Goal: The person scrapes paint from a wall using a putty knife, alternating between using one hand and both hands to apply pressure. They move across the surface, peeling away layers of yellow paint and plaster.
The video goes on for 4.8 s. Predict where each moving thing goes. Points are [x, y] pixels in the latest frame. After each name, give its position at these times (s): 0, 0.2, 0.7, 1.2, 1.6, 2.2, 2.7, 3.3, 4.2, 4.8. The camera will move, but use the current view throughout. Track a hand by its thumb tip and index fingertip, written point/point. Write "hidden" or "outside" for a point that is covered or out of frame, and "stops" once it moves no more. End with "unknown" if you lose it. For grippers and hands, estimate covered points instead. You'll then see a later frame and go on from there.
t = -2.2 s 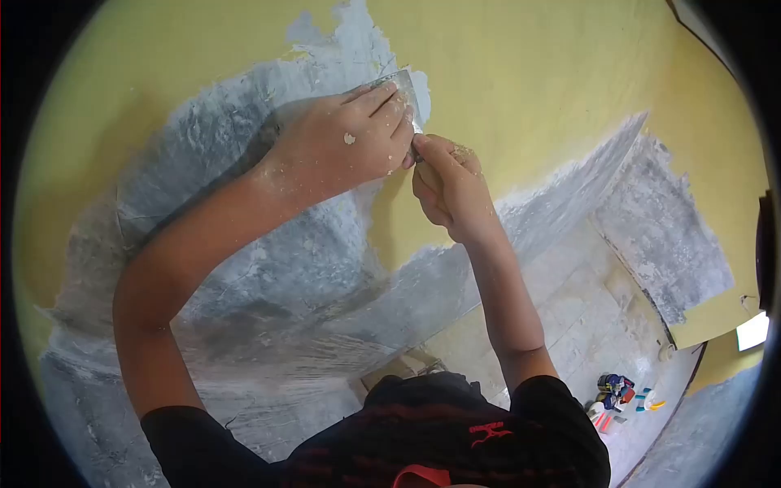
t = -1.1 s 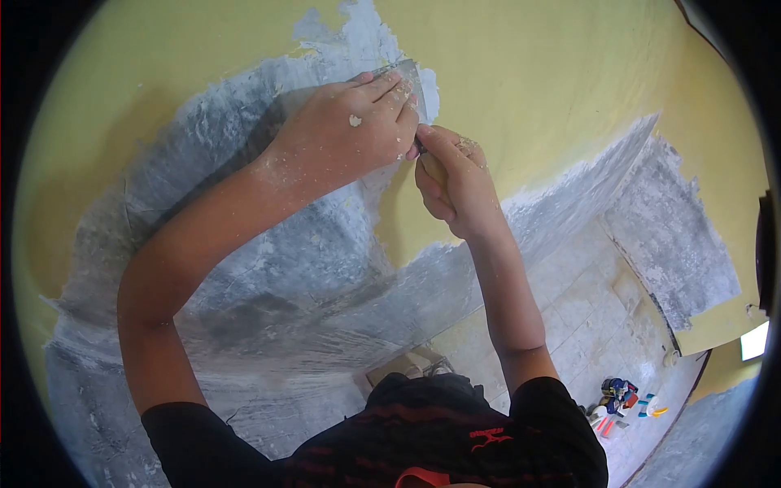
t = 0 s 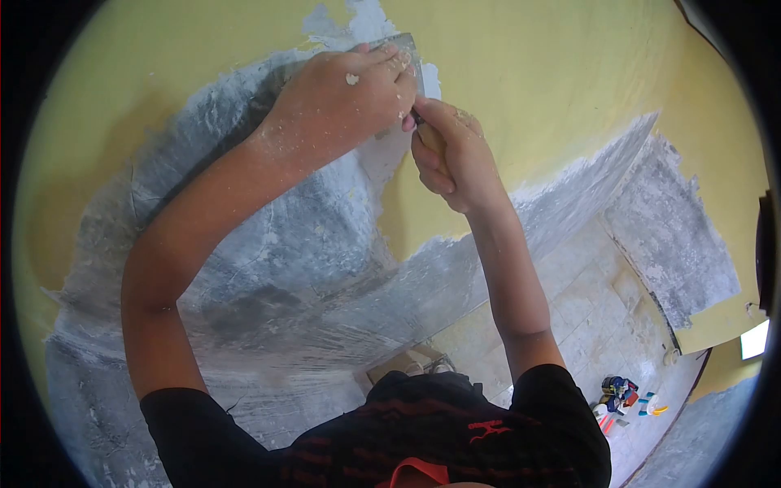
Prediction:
metal putty knife with wooden handle: [412, 100] [418, 118] [415, 108] [410, 123] [411, 114] [410, 104] [419, 112] [417, 119] [417, 111] [409, 86]
left hand: [384, 90]/[401, 73] [385, 110]/[400, 93] [400, 107]/[389, 89] [380, 108]/[397, 96] [379, 105]/[393, 90] [381, 92]/[394, 78] [392, 93]/[405, 83] [383, 110]/[399, 94] [390, 102]/[392, 98] [390, 80]/[385, 76]
right hand: [423, 99]/[410, 132] [429, 117]/[416, 150] [425, 102]/[414, 136] [421, 122]/[409, 154] [421, 114]/[409, 148] [419, 103]/[406, 133] [429, 109]/[418, 142] [426, 118]/[416, 151] [427, 114]/[418, 146] [423, 90]/[411, 123]

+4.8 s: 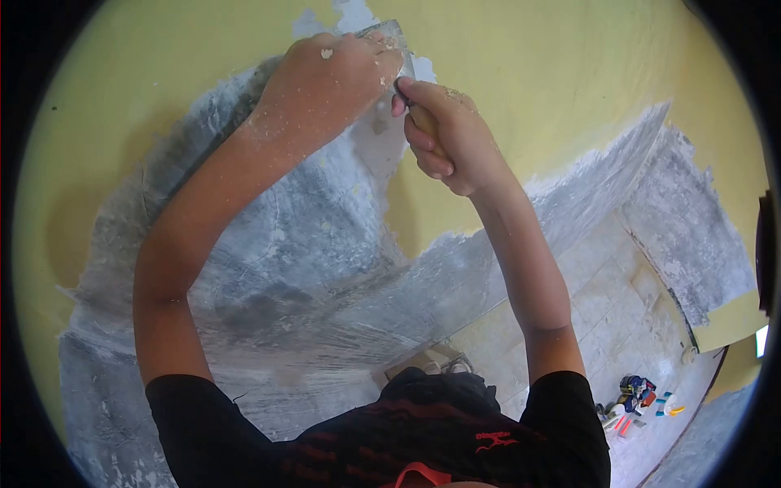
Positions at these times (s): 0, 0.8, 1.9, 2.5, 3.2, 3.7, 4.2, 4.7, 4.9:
metal putty knife with wooden handle: [399, 79] [400, 93] [409, 93] [415, 107] [412, 92] [403, 81] [399, 75] [409, 92] [400, 67]
left hand: [380, 75]/[375, 71] [374, 87]/[390, 66] [385, 85]/[387, 76] [391, 93]/[388, 87] [380, 78]/[388, 69] [379, 67]/[374, 65] unknown
right hand: [412, 83]/[403, 116] [409, 92]/[404, 126] [416, 86]/[414, 119] [421, 105]/[420, 135] [416, 88]/[415, 122] [412, 82]/[408, 113] [408, 74]/[407, 105] [414, 90]/[411, 121] [408, 67]/[406, 101]

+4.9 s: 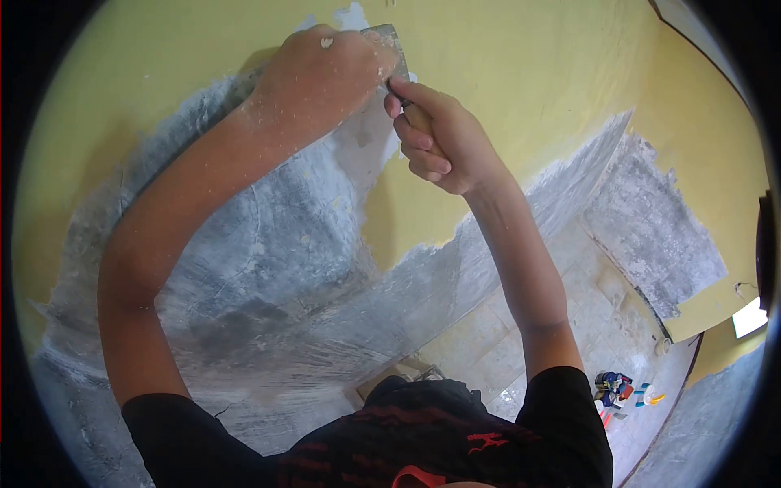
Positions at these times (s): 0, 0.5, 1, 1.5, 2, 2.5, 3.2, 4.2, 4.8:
metal putty knife with wooden handle: [394, 81] [402, 95] [411, 119] [413, 118] [407, 109] [407, 107] [414, 111] [411, 117] [406, 104]
left hand: [367, 72]/[377, 60] [358, 85]/[372, 68] [381, 106]/[398, 92] [374, 101]/[376, 102] [373, 102]/[375, 103] [367, 96]/[383, 84] [376, 94]/[392, 82] [369, 103]/[388, 87] [367, 86]/[385, 75]
right hand: [402, 81]/[399, 114] [415, 93]/[403, 127] [426, 125]/[416, 148] [428, 121]/[409, 136] [421, 113]/[405, 130] [422, 112]/[407, 127] [432, 112]/[411, 123] [424, 119]/[408, 133] [422, 106]/[403, 122]

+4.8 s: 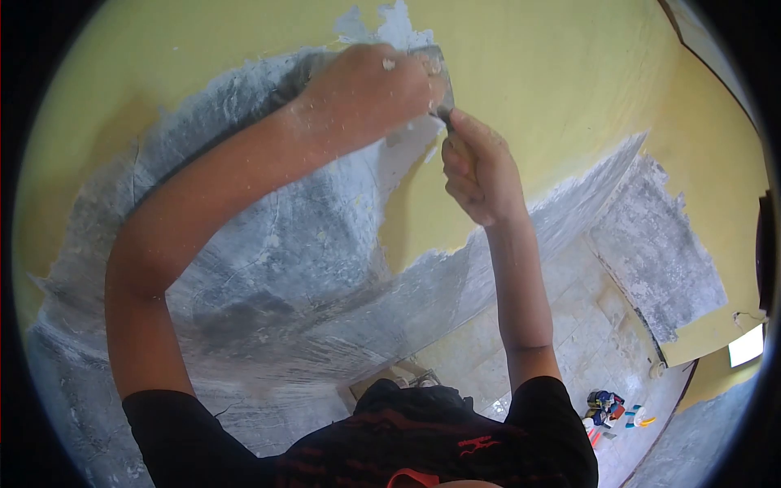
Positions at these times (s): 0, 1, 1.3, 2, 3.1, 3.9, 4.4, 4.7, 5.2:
metal putty knife with wooden handle: [442, 109] [439, 114] [443, 103] [448, 111] [448, 132] [445, 135] [453, 117] [452, 131] [456, 103]
left hand: [405, 87]/[424, 77] [412, 96]/[414, 94] [409, 85]/[409, 83] [402, 88]/[424, 76] [413, 111]/[428, 100] [405, 112]/[428, 104] [418, 98]/[422, 96] [414, 113]/[416, 111] [419, 86]/[420, 85]
right hand: [458, 113]/[437, 126] [460, 114]/[443, 124] [461, 103]/[446, 118] [467, 112]/[463, 135] [467, 136]/[460, 154] [463, 135]/[446, 145] [468, 123]/[448, 130] [467, 128]/[450, 140] [474, 101]/[457, 120]

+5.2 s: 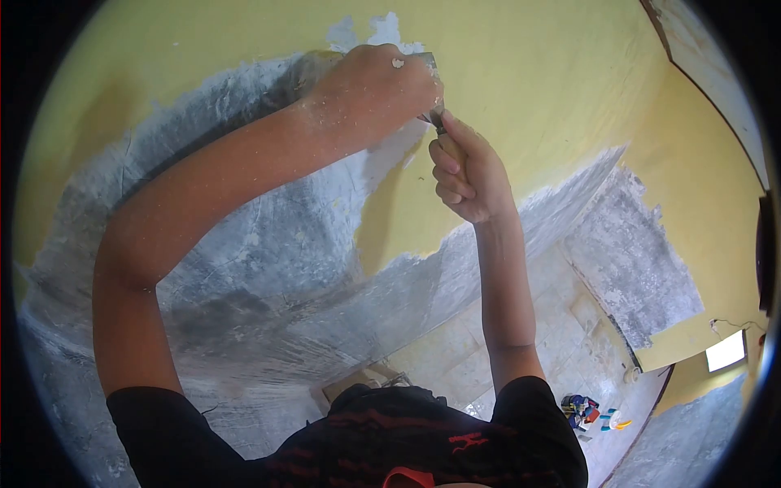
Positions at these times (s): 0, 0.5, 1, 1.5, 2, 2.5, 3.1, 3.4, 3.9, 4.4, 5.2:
metal putty knife with wooden handle: [433, 113] [427, 131] [410, 237] [451, 383] [413, 278] [396, 210] [402, 200] [406, 195] [410, 182] [404, 203] [423, 176]
left hand: [399, 96]/[401, 95] [399, 107]/[400, 103] [395, 252]/[412, 232] [352, 382]/[351, 370] [381, 318]/[381, 304] [392, 214]/[404, 215] [397, 183]/[400, 222] [402, 172]/[407, 210] [407, 162]/[407, 197] [402, 177]/[408, 214] [418, 152]/[422, 187]
right hand: [450, 113]/[433, 129] [443, 130]/[419, 137] [428, 242]/[410, 253] [447, 379]/[442, 391] [421, 282]/[405, 293] [408, 213]/[399, 234] [415, 205]/[408, 227] [418, 200]/[411, 223] [422, 186]/[414, 210] [415, 204]/[410, 230] [435, 178]/[431, 204]

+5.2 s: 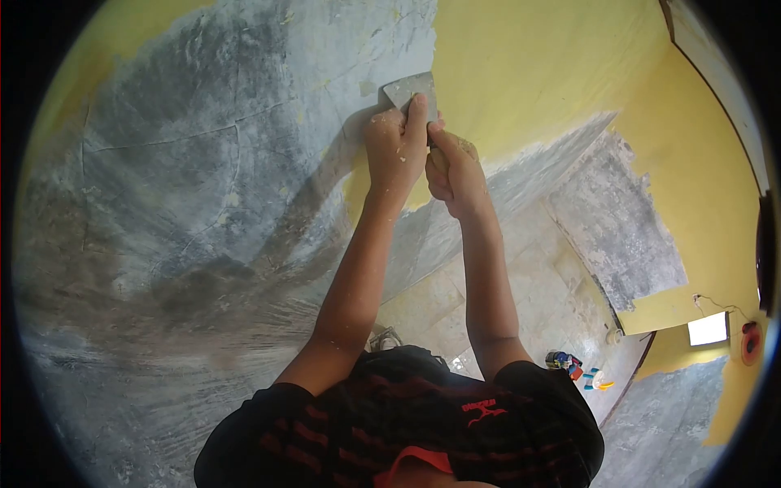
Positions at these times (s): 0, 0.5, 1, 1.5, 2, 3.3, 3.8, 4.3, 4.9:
metal putty knife with wooden handle: [423, 123] [411, 149] [421, 124] [417, 143] [419, 137] [421, 85] [419, 73] [434, 39] [427, 67]
left hand: [419, 97]/[422, 136] [405, 126]/[411, 162] [421, 98]/[421, 138] [417, 115]/[427, 140] [418, 108]/[430, 137] [421, 47]/[430, 85] [426, 37]/[430, 76] [433, 8]/[433, 51] [429, 33]/[437, 71]
right hand: [438, 127]/[433, 154] [427, 150]/[418, 177] [433, 128]/[429, 153] [428, 144]/[422, 166] [432, 138]/[433, 166] [435, 82]/[437, 115] [438, 75]/[431, 102] [450, 42]/[449, 74] [444, 63]/[445, 101]

